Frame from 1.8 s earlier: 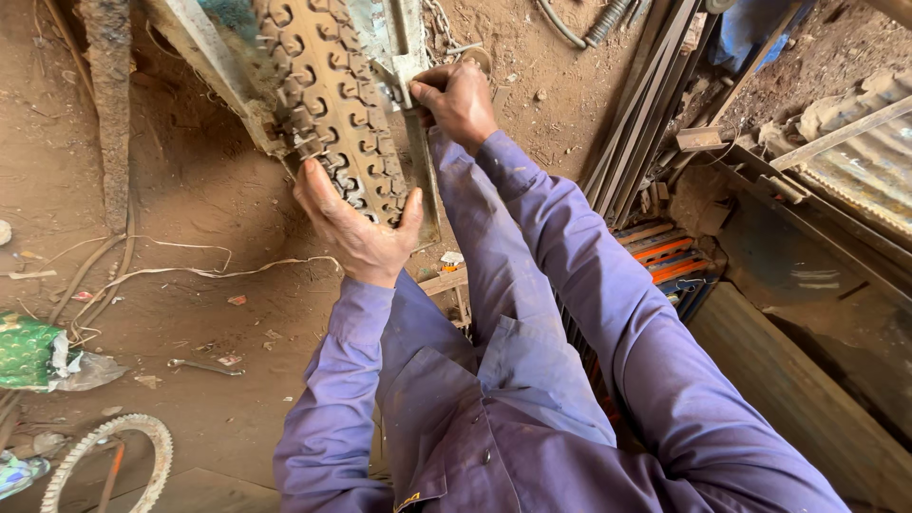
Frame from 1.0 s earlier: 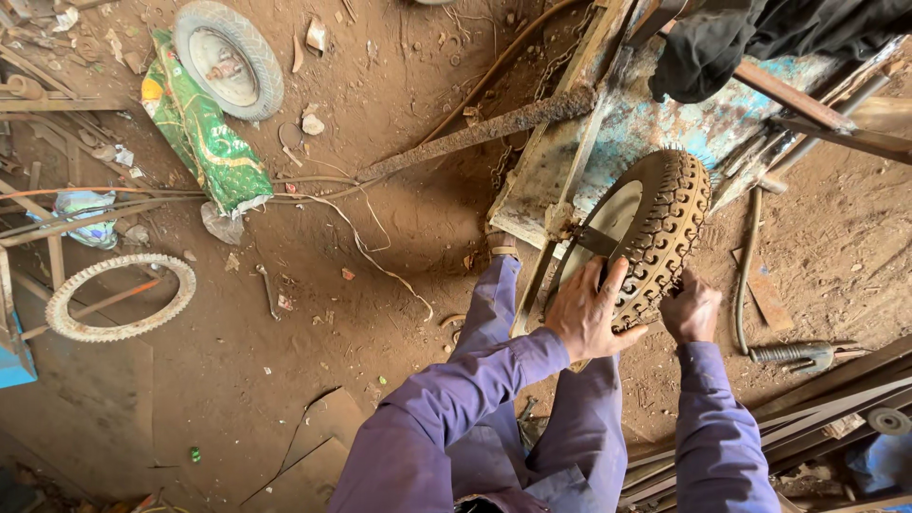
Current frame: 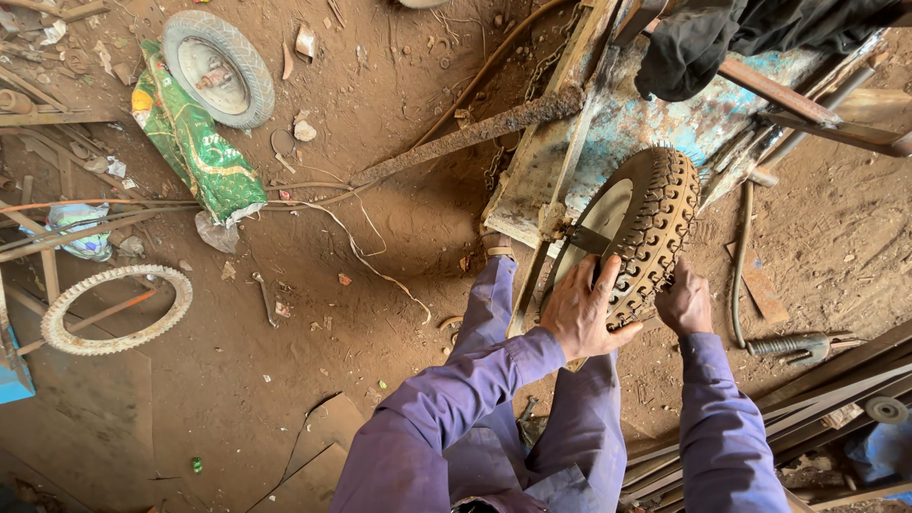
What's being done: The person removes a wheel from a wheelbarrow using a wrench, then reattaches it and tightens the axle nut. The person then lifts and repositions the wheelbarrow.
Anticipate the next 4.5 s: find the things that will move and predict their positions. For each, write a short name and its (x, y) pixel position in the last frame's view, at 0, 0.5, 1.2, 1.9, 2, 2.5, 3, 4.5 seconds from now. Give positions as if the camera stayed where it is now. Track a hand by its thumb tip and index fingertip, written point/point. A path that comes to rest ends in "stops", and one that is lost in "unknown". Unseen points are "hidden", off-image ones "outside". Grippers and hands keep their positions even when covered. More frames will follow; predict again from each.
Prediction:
knobby wheelbarrow wheel with white rim: (627, 238) (630, 238) (631, 241) (619, 228) (619, 229) (610, 232) (617, 230) (616, 240)
left hand: (637, 329)/(614, 254) (634, 328)/(612, 255) (639, 329)/(615, 255) (632, 329)/(608, 262) (633, 329)/(607, 261) (626, 330)/(596, 263) (639, 321)/(595, 241) (536, 243)/(554, 236)
right hand: (676, 290)/(679, 265) (674, 279)/(671, 269) (670, 286)/(674, 266) (673, 256)/(667, 255) (663, 271)/(660, 265) (657, 277)/(656, 268) (646, 287)/(657, 276) (634, 233)/(712, 217)

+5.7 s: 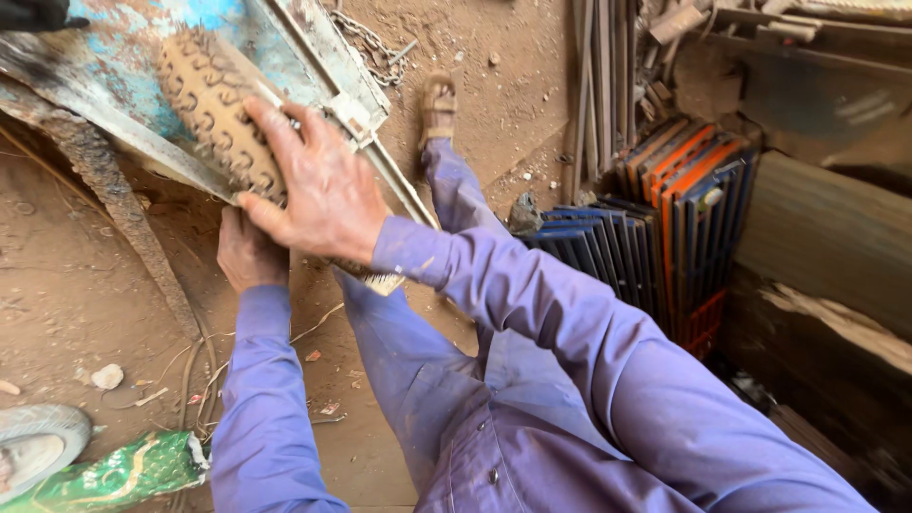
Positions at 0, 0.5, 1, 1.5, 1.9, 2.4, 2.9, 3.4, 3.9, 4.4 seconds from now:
knobby wheelbarrow wheel with white rim: (249, 135) (291, 168) (291, 168) (290, 169) (301, 172) (331, 194) (297, 177) stops
left hand: (264, 218)/(257, 208) (299, 230)/(291, 232) (318, 227)/(313, 239) (345, 198)/(341, 206) (362, 270)/(345, 263) (316, 423)/(309, 428) (377, 389)/(361, 379) (410, 391)/(390, 381) (364, 422)/(341, 409) (249, 501)/(231, 492)
right hand: (250, 203)/(259, 99) (372, 166)/(347, 89) (551, 64)/(546, 45) (273, 216)/(254, 119) (263, 197)/(233, 112) (295, 229)/(299, 130) (557, 250)/(552, 226) (600, 224)/(594, 213) (569, 240)/(566, 228) (449, 381)/(448, 370)

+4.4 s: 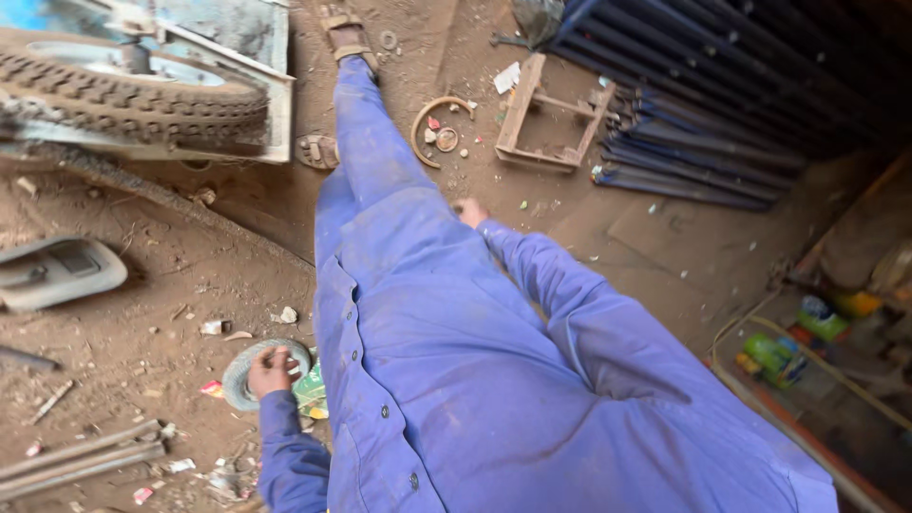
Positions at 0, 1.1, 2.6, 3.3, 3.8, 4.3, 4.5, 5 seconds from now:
knobby wheelbarrow wheel with white rim: (128, 88) (128, 88) (128, 88) (128, 88) (128, 88) (106, 88) (115, 90) (176, 127)
silver open-ended wrench: (509, 41) (509, 41) (510, 48) outside outside outside outside outside
left hand: (284, 340)/(276, 338) (328, 212)/(307, 205) unknown
right hand: (439, 216)/(442, 208) (468, 144)/(472, 131) (500, 61)/(498, 65) outside outside outside outside outside

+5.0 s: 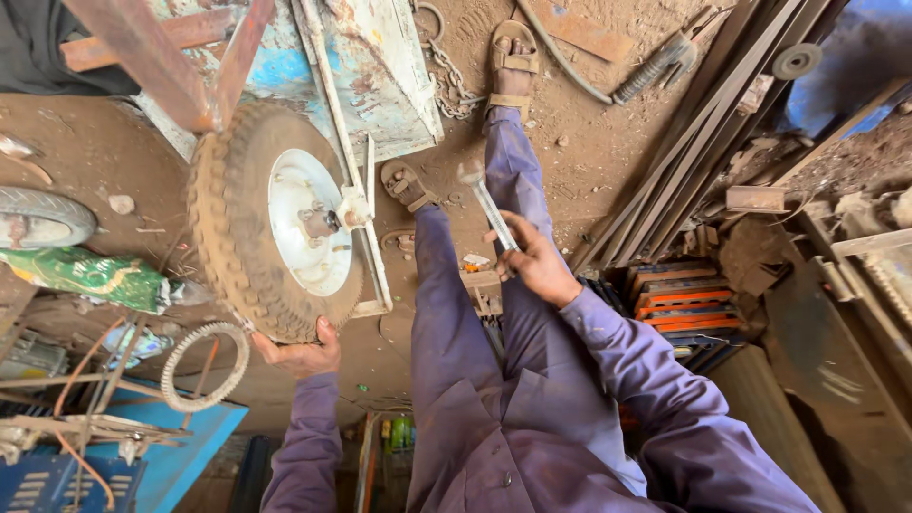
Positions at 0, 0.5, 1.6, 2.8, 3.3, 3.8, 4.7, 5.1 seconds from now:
knobby wheelbarrow wheel with white rim: (278, 221) (286, 223) (313, 232) (313, 232) (289, 237) (297, 246) (267, 248) (255, 246)
silver open-ended wrench: (493, 217) (480, 218) (383, 277) (359, 209) (365, 206) (371, 203) (344, 239) (369, 212)
left hand: (321, 316)/(252, 333) (320, 305)/(251, 322) (317, 280)/(287, 270) (308, 285)/(285, 273) (347, 336)/(298, 299) (353, 338)/(307, 298) (341, 327)/(269, 305) (333, 321)/(259, 311)
right hand: (507, 260)/(495, 215) (507, 249)/(489, 212) (401, 315)/(389, 296) (333, 155)/(353, 170) unknown

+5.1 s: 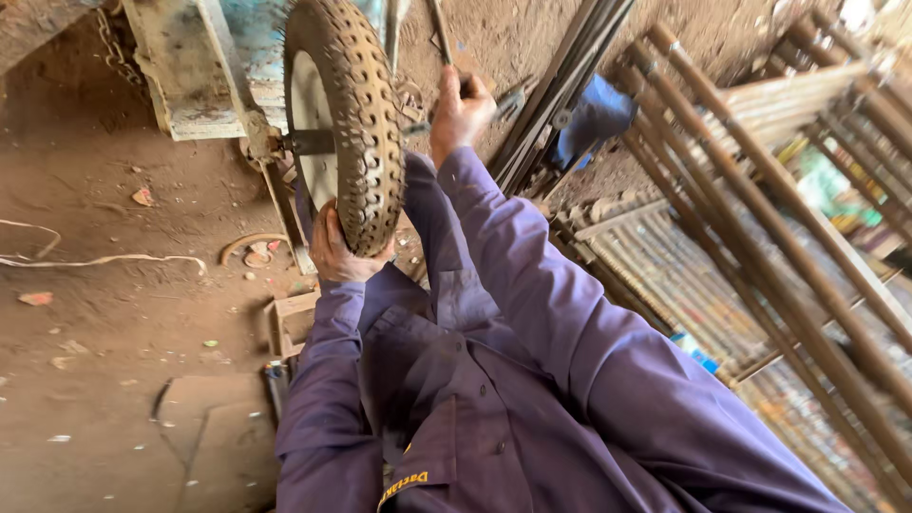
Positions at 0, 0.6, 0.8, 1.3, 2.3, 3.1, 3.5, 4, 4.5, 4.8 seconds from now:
knobby wheelbarrow wheel with white rim: (342, 128) (343, 141) (350, 143) (357, 183) (364, 170) (353, 170) (363, 166) stops
silver open-ended wrench: (425, 125) (422, 115) (423, 116) (432, 293) (274, 172) (254, 194) (247, 170) (220, 195) (265, 187) (279, 153)
left hand: (389, 227)/(331, 205) (384, 241)/(326, 219) (385, 242)/(325, 219) (380, 311)/(393, 287) (283, 201)/(275, 208) (239, 240)/(233, 207) (236, 220)/(219, 184) (259, 220)/(209, 197) (248, 222)/(240, 214) (258, 186)/(248, 201)
right hand: (449, 66)/(444, 85) (441, 40)/(439, 58) (442, 42)/(443, 67) (429, 388)/(431, 379) (343, 151)/(393, 113) (346, 160)/(399, 118) (349, 193)/(401, 156) (350, 166)/(405, 127) (347, 166)/(398, 133) (346, 164)/(398, 130)

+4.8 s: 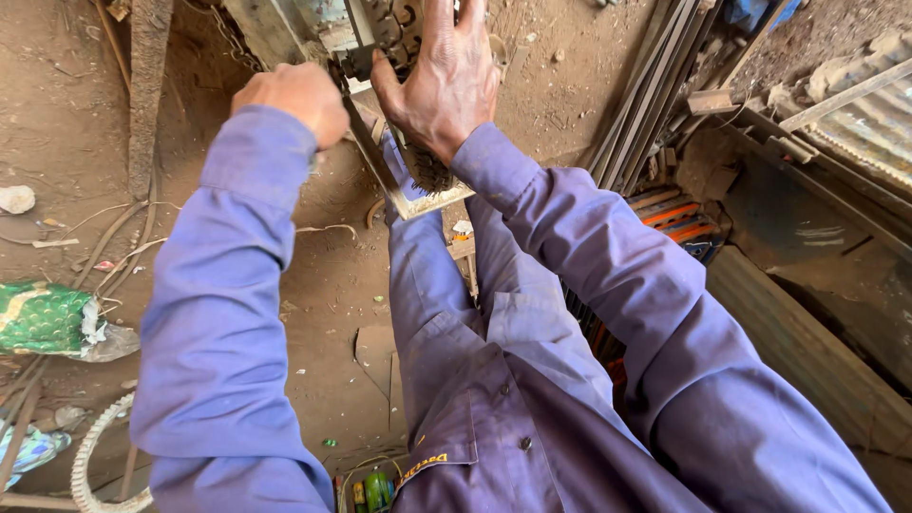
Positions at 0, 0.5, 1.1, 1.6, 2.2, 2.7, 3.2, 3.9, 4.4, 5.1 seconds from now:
knobby wheelbarrow wheel with white rim: (413, 64) (406, 60) (410, 64) (409, 67) (402, 59) (394, 65) (389, 67) (405, 65) (398, 57) (404, 57)
silver open-ended wrench: (331, 74) (333, 118) (328, 119) (315, 68) (314, 52) (331, 127) (321, 154) (334, 103) (329, 126) (340, 114)
left hand: (317, 117)/(315, 138) (349, 178)/(318, 138) (315, 160)/(309, 154) (309, 41)/(296, 63) (331, 46)/(318, 40) (348, 164)/(314, 127) (329, 209)/(308, 174) (343, 140)/(333, 128) (336, 185)/(308, 137) (350, 170)/(338, 163)
right hand: (385, 55)/outside (381, 49)/outside (386, 52)/outside (385, 55)/outside (388, 49)/outside (378, 44)/outside (376, 73)/outside (386, 60)/outside (382, 48)/outside (382, 43)/outside

